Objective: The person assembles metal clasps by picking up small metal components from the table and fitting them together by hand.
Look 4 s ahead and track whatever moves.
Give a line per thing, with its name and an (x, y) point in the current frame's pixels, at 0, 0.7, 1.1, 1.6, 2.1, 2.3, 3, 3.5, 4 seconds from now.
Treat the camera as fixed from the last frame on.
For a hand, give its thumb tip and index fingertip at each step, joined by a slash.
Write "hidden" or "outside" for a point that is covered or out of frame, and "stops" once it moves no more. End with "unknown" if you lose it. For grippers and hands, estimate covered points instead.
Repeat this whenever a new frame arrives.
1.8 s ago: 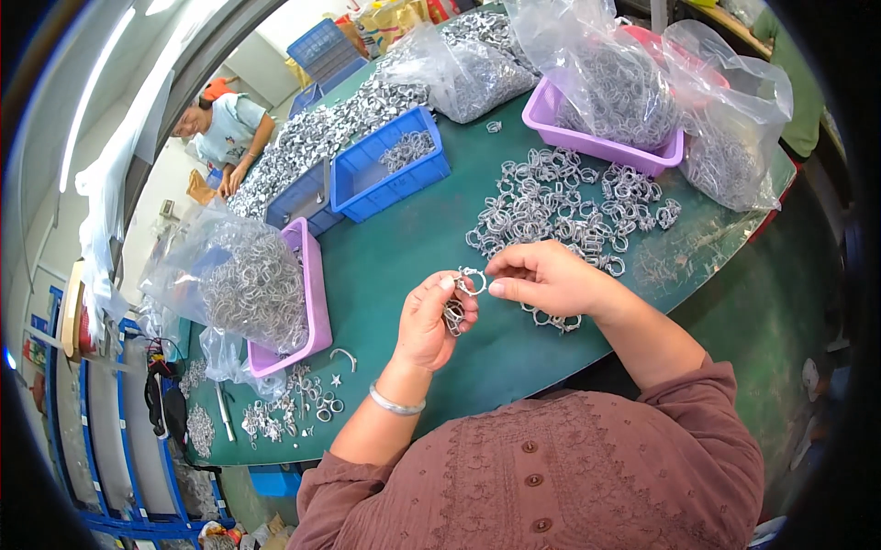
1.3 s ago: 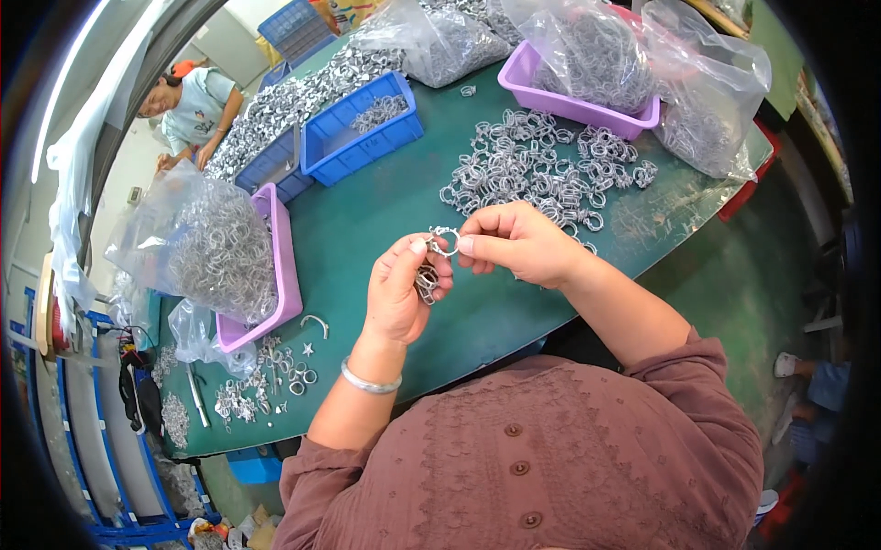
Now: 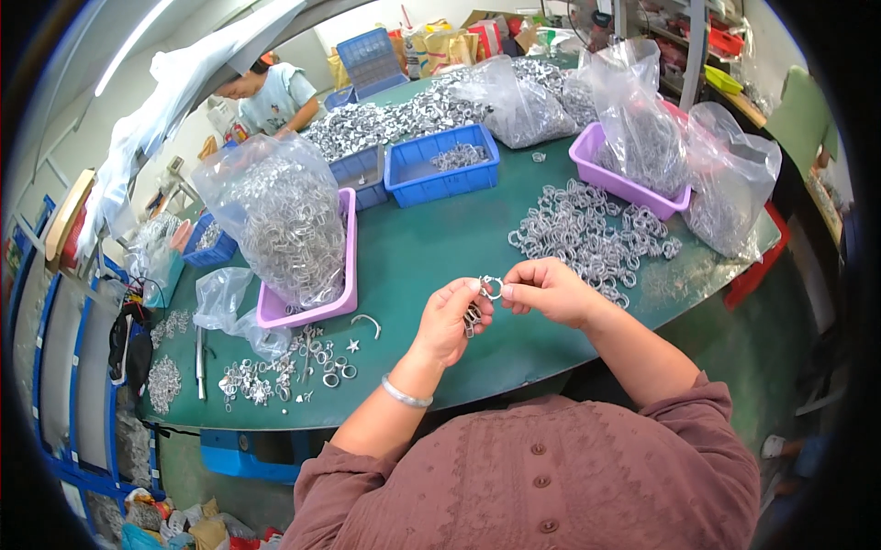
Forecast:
silver ring clasp: (491, 287) (487, 254) stops
bunch of silver clasps: (471, 319) (473, 283) (473, 290) (471, 288) (472, 290) (470, 290) (470, 289) (475, 291) (478, 289)
left hand: (473, 279)/(486, 290) (471, 249)/(485, 258) (473, 257)/(485, 269) (469, 254)/(483, 267) (466, 254)/(483, 269) (467, 254)/(482, 270) (469, 255)/(482, 265) (474, 257)/(489, 256) (481, 263)/(490, 255)
right hand: (504, 289)/(501, 296) (498, 252)/(494, 257) (500, 265)/(498, 271) (498, 264)/(496, 271) (498, 266)/(496, 273) (496, 267)/(496, 274) (498, 263)/(494, 272) (498, 271)/(500, 264) (497, 270)/(501, 251)

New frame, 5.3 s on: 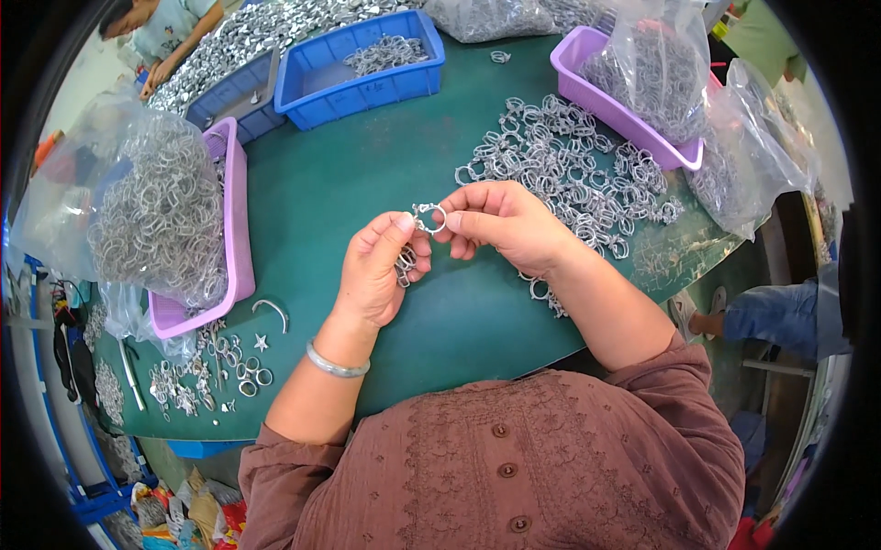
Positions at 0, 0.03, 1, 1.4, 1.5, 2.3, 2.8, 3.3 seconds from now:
left hand: (401, 214)/(417, 231) (401, 214)/(417, 231) (396, 210)/(414, 239) (397, 210)/(415, 240) (397, 211)/(415, 241) (401, 218)/(417, 234) (400, 218)/(420, 227) (391, 218)/(418, 198)
right hand: (448, 218)/(440, 223) (448, 218)/(440, 222) (449, 217)/(444, 232) (449, 216)/(445, 233) (449, 216)/(445, 233) (449, 221)/(442, 227) (448, 225)/(444, 226) (456, 225)/(454, 211)

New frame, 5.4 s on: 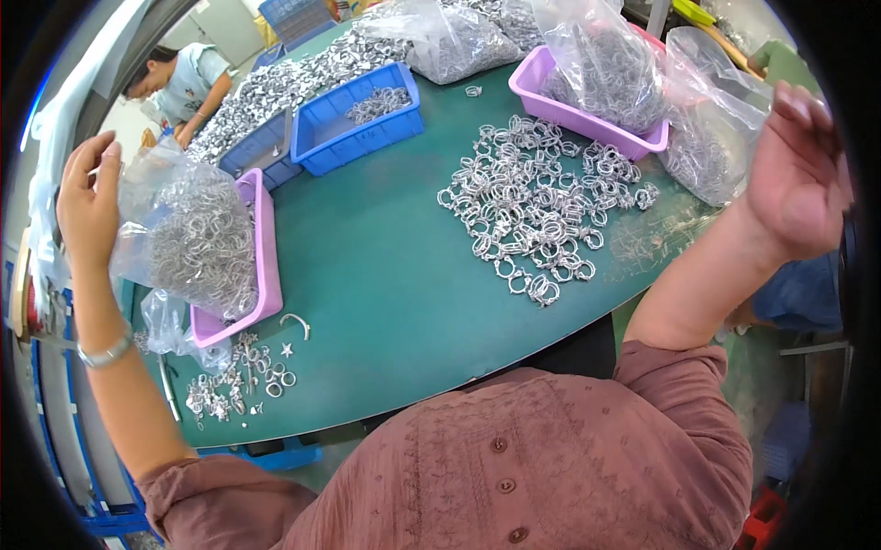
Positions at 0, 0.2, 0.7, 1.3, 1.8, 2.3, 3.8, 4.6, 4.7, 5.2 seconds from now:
left hand: (117, 146)/(115, 134) (303, 209)/(305, 197) (417, 249)/(420, 248) (406, 239)/(419, 233) (390, 235)/(407, 224) (388, 234)/(406, 227) (397, 243)/(403, 218) (399, 242)/(406, 223) (399, 243)/(405, 223) (390, 237)/(405, 221)

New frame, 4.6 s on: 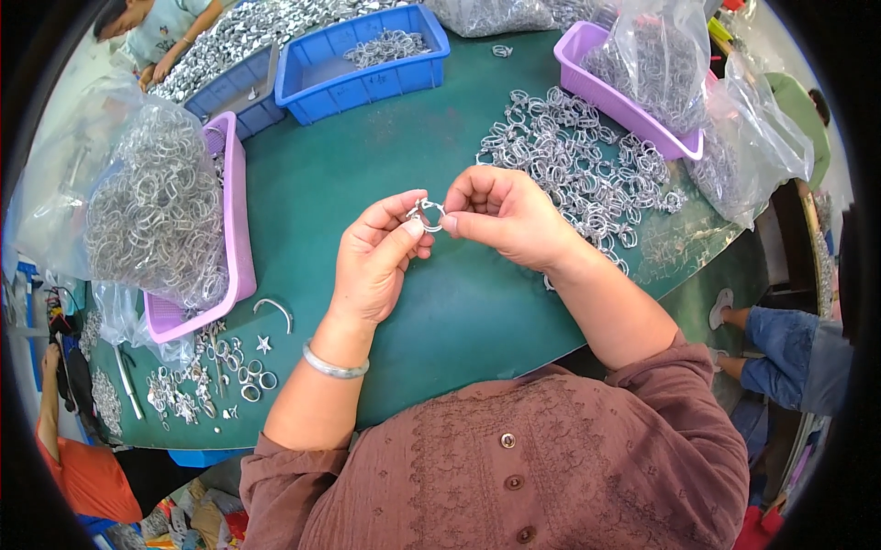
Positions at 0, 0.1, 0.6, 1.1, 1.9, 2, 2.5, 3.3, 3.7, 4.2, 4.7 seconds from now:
silver ring clasp: (428, 214) (428, 216) (430, 215) (426, 215) (431, 209) (428, 212) (429, 208) (391, 219) (390, 232) (388, 233) (374, 248)
left hand: (414, 219)/(422, 194) (414, 220)/(421, 194) (406, 212)/(423, 192) (400, 207)/(419, 198) (406, 211)/(420, 190) (405, 212)/(418, 191) (413, 221)/(416, 187) (379, 212)/(398, 187) (371, 210)/(392, 192) (372, 205)/(384, 194) (366, 208)/(382, 200)
right hand: (448, 222)/(448, 215) (447, 219)/(444, 209) (450, 217)/(436, 200) (449, 214)/(439, 203) (453, 209)/(443, 188) (451, 212)/(442, 189) (452, 215)/(449, 198) (451, 217)/(438, 192) (349, 309)/(318, 287) (409, 325)/(399, 298) (599, 14)/outside

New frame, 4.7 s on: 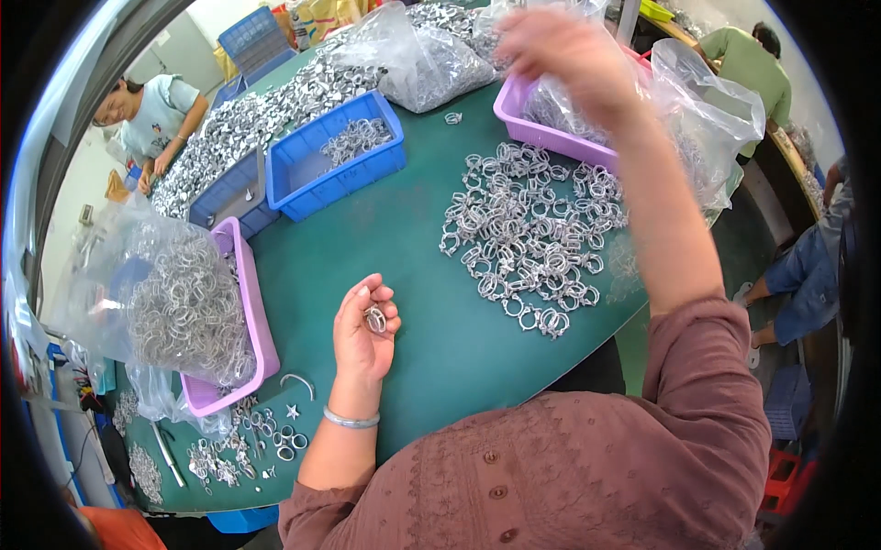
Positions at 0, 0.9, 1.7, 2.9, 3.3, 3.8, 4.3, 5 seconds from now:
silver ring clasp: (374, 320) (387, 324) (394, 329) (398, 329) (395, 329) stops
silver ring clasp: (453, 118) (414, 157) (402, 289) stops
left hand: (362, 288)/(375, 279) (376, 292)/(387, 279) (381, 293)/(395, 295) (387, 293)/(404, 293) (378, 287)/(402, 292) (371, 284)/(398, 289) stops
right hand: (515, 73)/(501, 60) (420, 166)/(423, 162) (419, 303)/(408, 276) (424, 298)/(411, 272) (425, 299)/(413, 272) (422, 287)/(406, 267) (419, 284)/(411, 273) (418, 288)/(412, 276)

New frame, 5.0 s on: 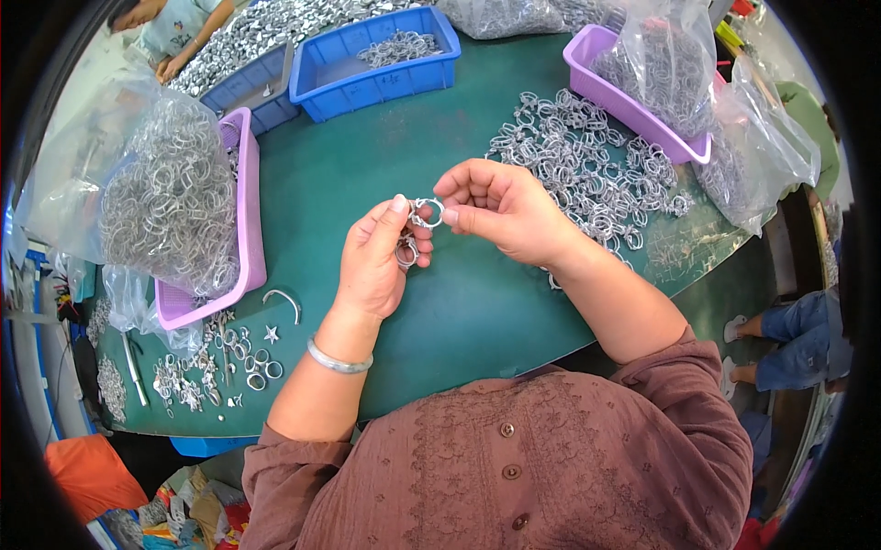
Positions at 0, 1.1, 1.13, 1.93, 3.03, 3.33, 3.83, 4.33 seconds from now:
silver ring clasp: (427, 212) (429, 205) (429, 205) (428, 206) (413, 213) (410, 212) (411, 225) (417, 241)
left hand: (394, 197)/(423, 213) (402, 203)/(424, 197) (406, 206)/(425, 197) (415, 213)/(425, 192) (391, 211)/(422, 178) (389, 204)/(424, 182) (393, 207)/(420, 189) (412, 209)/(424, 207)
right hand: (447, 211)/(441, 198) (447, 216)/(440, 199) (447, 216)/(441, 199) (446, 212)/(439, 202) (487, 157)/(482, 140) (517, 158)/(509, 133) (504, 166)/(496, 162) (441, 191)/(432, 177)

